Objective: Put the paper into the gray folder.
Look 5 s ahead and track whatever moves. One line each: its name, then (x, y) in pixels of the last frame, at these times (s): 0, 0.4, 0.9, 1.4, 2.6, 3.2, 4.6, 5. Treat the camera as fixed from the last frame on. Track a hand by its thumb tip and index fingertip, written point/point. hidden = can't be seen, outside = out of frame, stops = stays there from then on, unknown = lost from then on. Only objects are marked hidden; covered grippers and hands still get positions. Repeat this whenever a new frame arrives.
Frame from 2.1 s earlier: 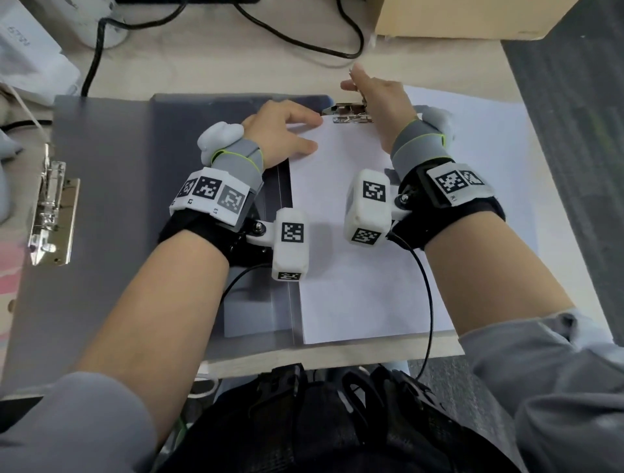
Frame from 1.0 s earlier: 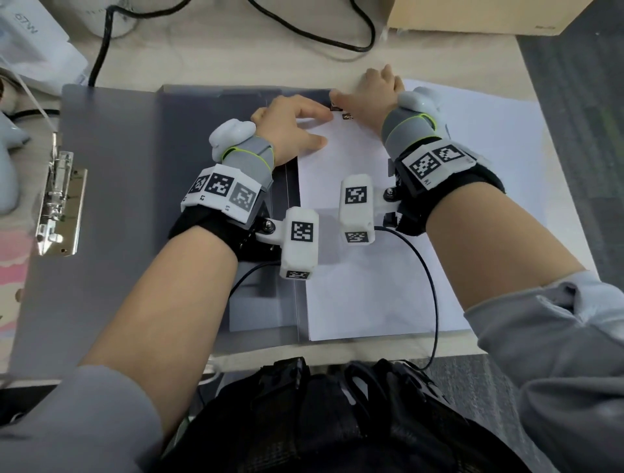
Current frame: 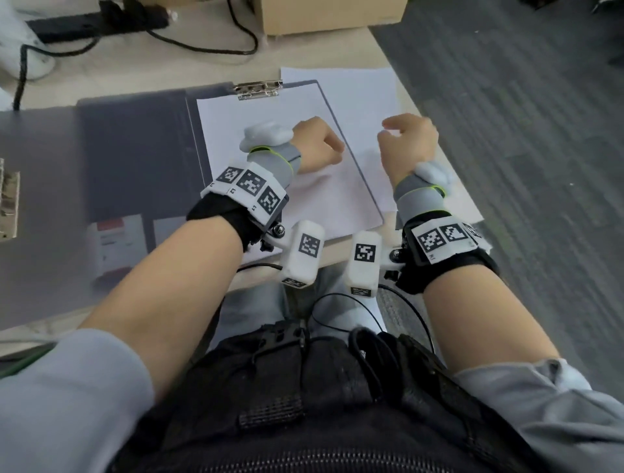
white paper sheets: (361, 117) (361, 114) (358, 106) (362, 110) (354, 52) (206, 81) (99, 189) (98, 188)
left hand: (339, 154)/(342, 148) (368, 165)/(373, 160) (384, 135)/(382, 150) (381, 137)/(376, 146) (286, 74)/(279, 77) (122, 130)/(108, 134) outside (4, 237)/outside
right hand: (385, 134)/(381, 122) (387, 159)/(393, 158) (379, 146)/(375, 138) (380, 148)/(382, 141) (415, 57)/(408, 36) (223, 120)/(230, 112) (135, 200)/(145, 190) (133, 204)/(141, 197)

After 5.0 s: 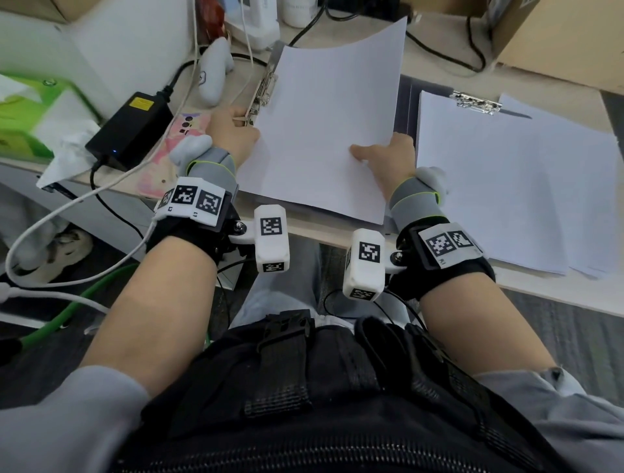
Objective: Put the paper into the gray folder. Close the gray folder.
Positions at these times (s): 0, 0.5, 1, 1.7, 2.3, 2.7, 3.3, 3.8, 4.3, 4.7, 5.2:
gray folder with metal clips: (406, 132) (406, 132) (406, 132) (406, 132) (406, 132) (406, 132) (406, 132) (401, 133) (521, 116) (496, 169) (468, 170)
white paper sheets: (327, 127) (323, 130) (323, 131) (323, 131) (319, 131) (319, 131) (319, 131) (389, 109) hidden hidden hidden
left hand: (254, 132)/(250, 112) (254, 131)/(247, 111) (258, 123)/(253, 98) (269, 41)/(274, 75) (251, 90)/(259, 97) (259, 114)/(253, 119) (254, 103)/(253, 122) outside/(373, 14) (504, 129)/(510, 88) (488, 180)/(489, 163) (452, 164)/(419, 128)
right hand: (351, 151)/(362, 148) (346, 151)/(367, 146) (336, 137)/(370, 109) (312, 154)/(351, 108) (312, 154)/(351, 109) (311, 154)/(352, 109) (316, 150)/(354, 110) (374, 90)/(378, 85) outside/(596, 80) outside (543, 206)/(536, 197)

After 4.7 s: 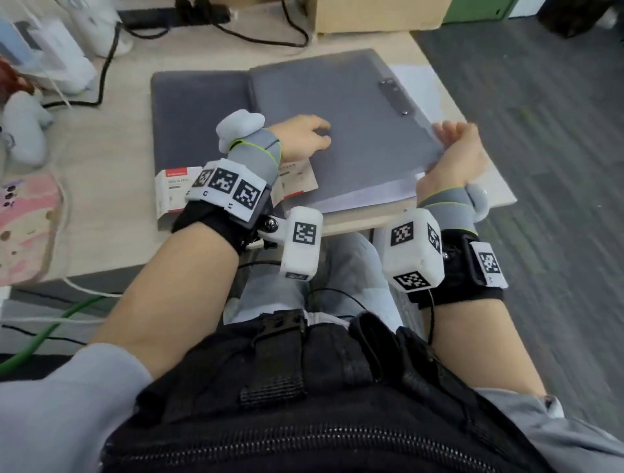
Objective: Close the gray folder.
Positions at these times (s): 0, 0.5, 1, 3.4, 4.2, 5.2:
gray folder with metal clips: (346, 127) (326, 136) (323, 111) (234, 123) hidden (205, 89)
gray folder with metal clips: (200, 127) (200, 127) (200, 127) (72, 78) (255, 115) (322, 100)
left hand: (325, 140)/(325, 124) (294, 137)/(256, 115) (262, 100)/(228, 102) outside (200, 112)/(175, 115) (260, 127)/(257, 121)
right hand: (452, 126)/(441, 125) (379, 145)/(374, 139) (306, 181)/(300, 116) (195, 175)/(201, 168) (329, 130)/(339, 119) (410, 60)/(387, 47)

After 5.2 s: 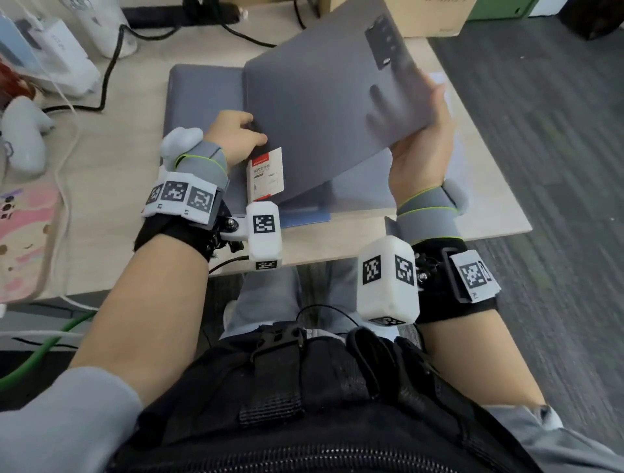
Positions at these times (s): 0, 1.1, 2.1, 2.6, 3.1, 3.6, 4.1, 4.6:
gray folder with metal clips: (331, 117) (245, 127) (253, 137) (264, 139) (263, 142) stops
left hand: (266, 142)/(263, 137) (50, 83)/(92, 89) (85, 119)/(86, 145) (110, 150)/(114, 155) (110, 145)/(117, 155) (79, 72)/(92, 99) (119, 60)/(130, 52) (282, 73)/(288, 72)
right hand: (428, 85)/(404, 71) (140, 116)/(178, 90) (180, 132)/(228, 109) (191, 140)/(248, 118) (195, 150)/(246, 120) (203, 153)/(249, 120) (223, 117)/(261, 106) (329, 100)/(345, 90)

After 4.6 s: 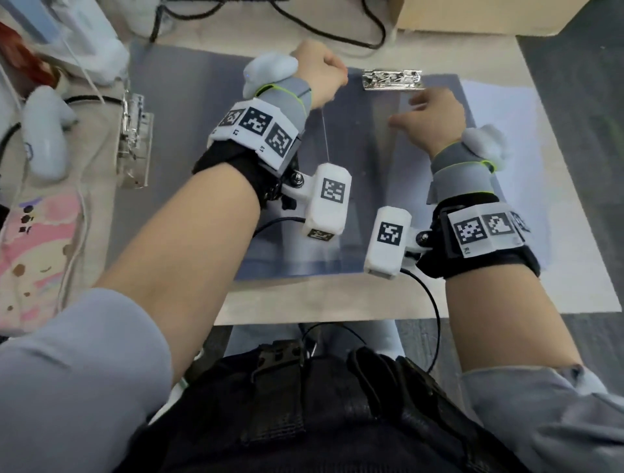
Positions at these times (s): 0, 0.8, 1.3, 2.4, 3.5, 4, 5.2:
left hand: (341, 81)/(348, 84) (363, 69)/(361, 70) (359, 80)/(358, 78) (390, 86)/(411, 76) (384, 125)/(383, 97) (405, 108)/(411, 76) (457, 124)/(477, 110)
right hand: (391, 118)/(411, 104) (390, 134)/(445, 98) (390, 134)/(444, 99) (391, 132)/(441, 103) (446, 178)/(468, 151) (437, 176)/(464, 141) (478, 182)/(492, 160)

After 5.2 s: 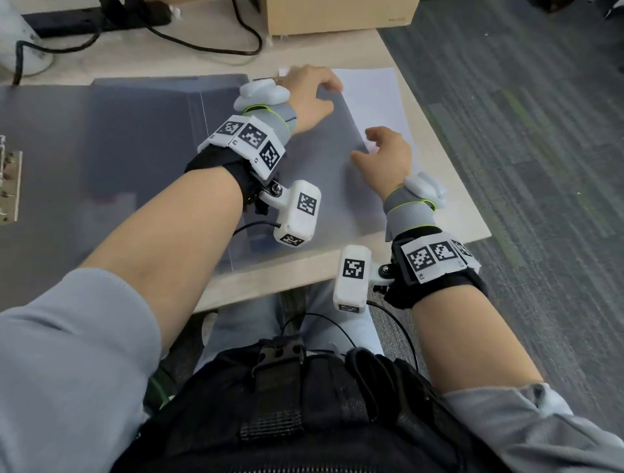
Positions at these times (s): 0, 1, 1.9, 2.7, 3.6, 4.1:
stack of white paper: (375, 107) (364, 107) (376, 121) (383, 121) (387, 126) (407, 88)
left hand: (323, 104)/(339, 90) (386, 144)/(385, 158) (375, 150)/(379, 147) (401, 150)/(394, 156) (392, 157)/(380, 155) (431, 121)/(423, 135)
right hand: (356, 152)/(366, 131) (380, 156)/(379, 148) (404, 160)/(391, 172) (409, 161)/(399, 153) (415, 164)/(407, 152) (428, 154)/(434, 139)

